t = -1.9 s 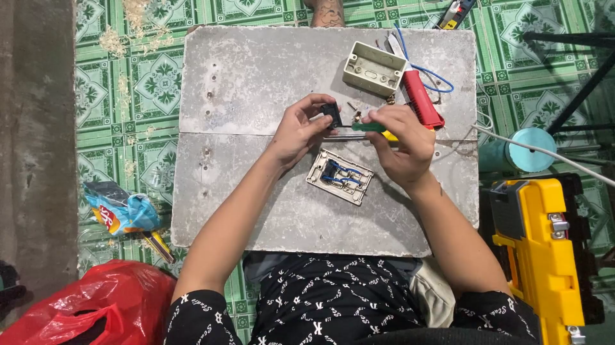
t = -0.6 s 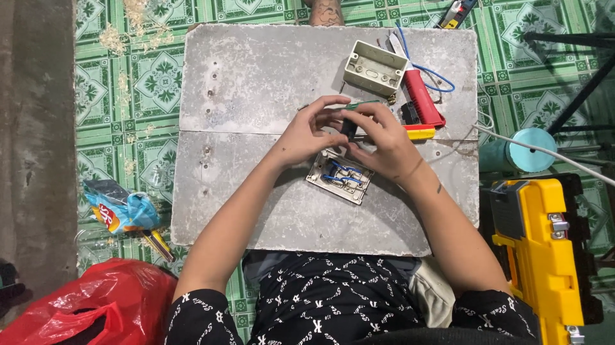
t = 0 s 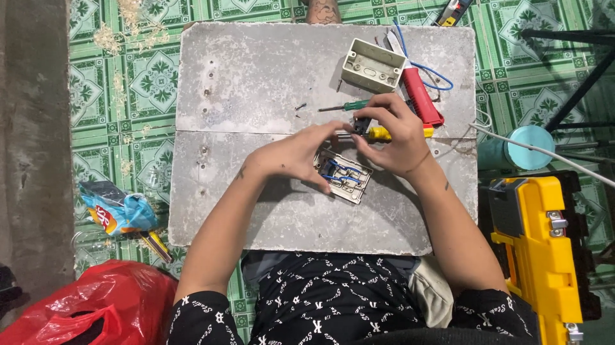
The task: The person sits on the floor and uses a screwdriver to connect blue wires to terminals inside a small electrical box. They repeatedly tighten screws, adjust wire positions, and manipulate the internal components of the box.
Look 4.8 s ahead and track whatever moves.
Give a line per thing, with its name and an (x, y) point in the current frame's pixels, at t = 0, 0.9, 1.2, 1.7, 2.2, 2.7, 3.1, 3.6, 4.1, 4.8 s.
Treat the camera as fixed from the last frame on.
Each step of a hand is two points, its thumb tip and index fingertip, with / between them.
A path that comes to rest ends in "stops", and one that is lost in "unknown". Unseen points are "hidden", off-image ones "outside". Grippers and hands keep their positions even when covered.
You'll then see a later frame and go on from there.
small black switch module: (361, 125) (356, 131) (354, 137) (354, 146) (338, 146) (343, 145) (363, 122) (390, 108) (385, 111) (385, 111)
white switch plate with blue wires: (341, 175) (338, 150) (337, 144) (337, 145) (335, 143) (338, 143) stops
left hand: (331, 200)/(352, 128) (329, 162)/(326, 136) (328, 153)/(326, 132) (326, 151)/(326, 137) (324, 151)/(325, 143) (323, 157)/(325, 127) stops
right hand: (353, 135)/(356, 113) (361, 143)/(364, 127) (361, 151)/(369, 134) (362, 159)/(375, 143) (348, 159)/(366, 147) (352, 155)/(371, 146) (368, 139)/(391, 130) (391, 119)/(395, 111) (387, 147)/(392, 130) (413, 124)/(421, 107)

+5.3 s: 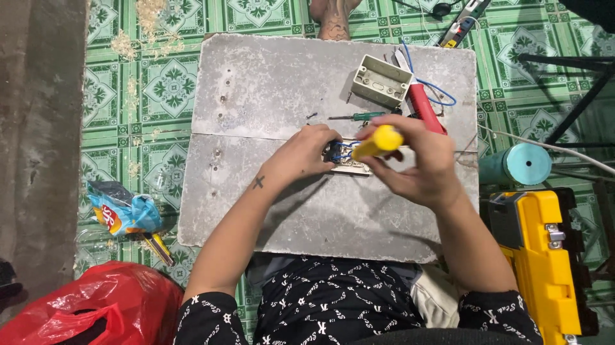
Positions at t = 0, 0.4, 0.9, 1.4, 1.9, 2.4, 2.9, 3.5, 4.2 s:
white switch plate with blue wires: (348, 155) (347, 156) (348, 156) (349, 157) (350, 157) (349, 157) (341, 142) stops
yellow and red screwdriver: (372, 146) (347, 146) (355, 141) (361, 143) (358, 145) (349, 153) (332, 143) (325, 141) (335, 142)
left hand: (329, 166)/(336, 140) (331, 167)/(336, 142) (331, 167)/(339, 141) (331, 167)/(338, 141) (331, 167)/(338, 140) (330, 167)/(337, 140) (328, 154)/(329, 129) (328, 151)/(328, 128) (323, 151)/(328, 125)
right hand: (361, 153)/(377, 116) (339, 152)/(346, 120) (348, 144)/(348, 118) (369, 148)/(378, 101) (356, 150)/(363, 114) (365, 153)/(352, 125) (341, 137)/(326, 118) (335, 136)/(316, 108) (338, 142)/(332, 113)

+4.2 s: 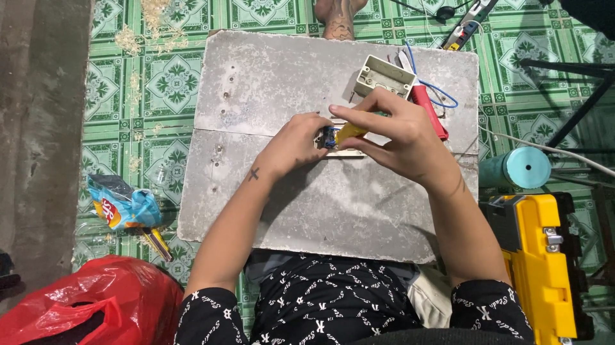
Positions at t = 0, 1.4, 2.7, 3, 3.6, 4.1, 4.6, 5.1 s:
small black switch module: (396, 120) (396, 120) (396, 120) (396, 120) (396, 120) (396, 120) (381, 133) (361, 141)
yellow and red screwdriver: (346, 132) (345, 132) (347, 133) (349, 133) (361, 175) (359, 198) stops
right hand: (341, 141)/(336, 112) (340, 144)/(335, 111) (346, 141)/(340, 117) (348, 139)/(341, 112) (377, 183)/(381, 169) (395, 145)/(399, 126) (382, 146)/(388, 125) (364, 153)/(369, 139)

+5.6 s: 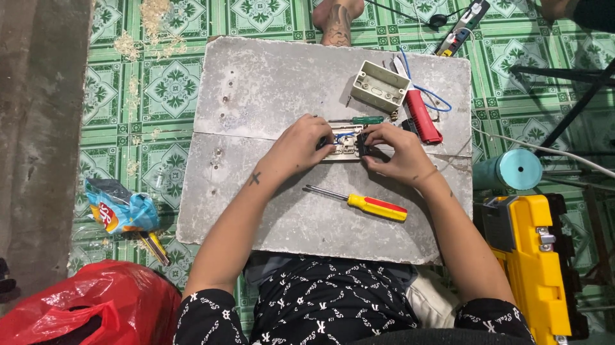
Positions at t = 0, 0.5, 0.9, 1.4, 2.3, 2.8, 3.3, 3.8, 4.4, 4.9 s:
small black switch module: (362, 144) (353, 146) (344, 148) (344, 147) (341, 147) stops
left hand: (329, 147)/(327, 144) (329, 151)/(327, 150) (331, 155)/(327, 152) (330, 161)/(331, 145) (327, 158)/(340, 130) (326, 162)/(337, 133) (324, 160)/(333, 133) (322, 159)/(335, 132) (322, 159)/(336, 132) (325, 160)/(341, 125)
right hand: (366, 158)/(369, 145) (355, 158)/(357, 146) (345, 159)/(350, 146) (345, 161)/(349, 145) (343, 161)/(347, 144) stops

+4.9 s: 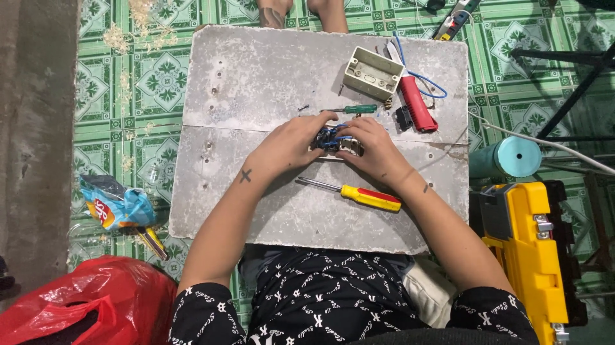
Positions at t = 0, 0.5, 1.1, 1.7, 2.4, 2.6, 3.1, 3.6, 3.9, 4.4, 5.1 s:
yellow and red screwdriver: (350, 192) (350, 192) (350, 192) (350, 192) (356, 177) (357, 173) (342, 143) (338, 132) (339, 133) (341, 133) (329, 135)
left hand: (317, 154)/(332, 117) (315, 153)/(327, 121) (316, 155)/(326, 123) (312, 155)/(321, 125) (315, 155)/(320, 124) (316, 154)/(322, 124) (317, 155)/(325, 123) (318, 154)/(324, 123) (315, 151)/(326, 119) (314, 150)/(327, 117) (318, 152)/(328, 122)
right hand: (337, 154)/(337, 136) (336, 155)/(338, 136) (343, 153)/(340, 139) (356, 157)/(363, 153) (380, 186)/(371, 167) (381, 178)/(378, 162) (348, 143)/(348, 124) (347, 127)/(348, 111) (343, 130)/(349, 114) (345, 132)/(348, 113) (331, 125)/(327, 109)

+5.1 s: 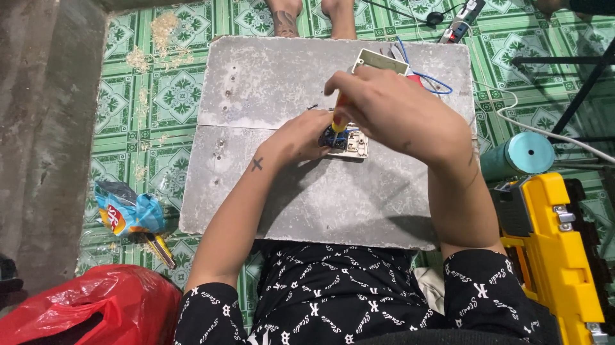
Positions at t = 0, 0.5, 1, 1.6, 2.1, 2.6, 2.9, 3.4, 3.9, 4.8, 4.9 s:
yellow and red screwdriver: (340, 117) (336, 114) (338, 111) (364, 85) (350, 108) (351, 114) stops
right hand: (342, 109)/(338, 95) (334, 108)/(314, 75) (328, 113)/(327, 76) (381, 83)/(383, 66) (379, 124)/(378, 106) (379, 133)/(378, 117) (351, 153)/(350, 125) (343, 153)/(340, 122) (344, 153)/(340, 125) (355, 155)/(346, 126) (365, 141)/(355, 115)

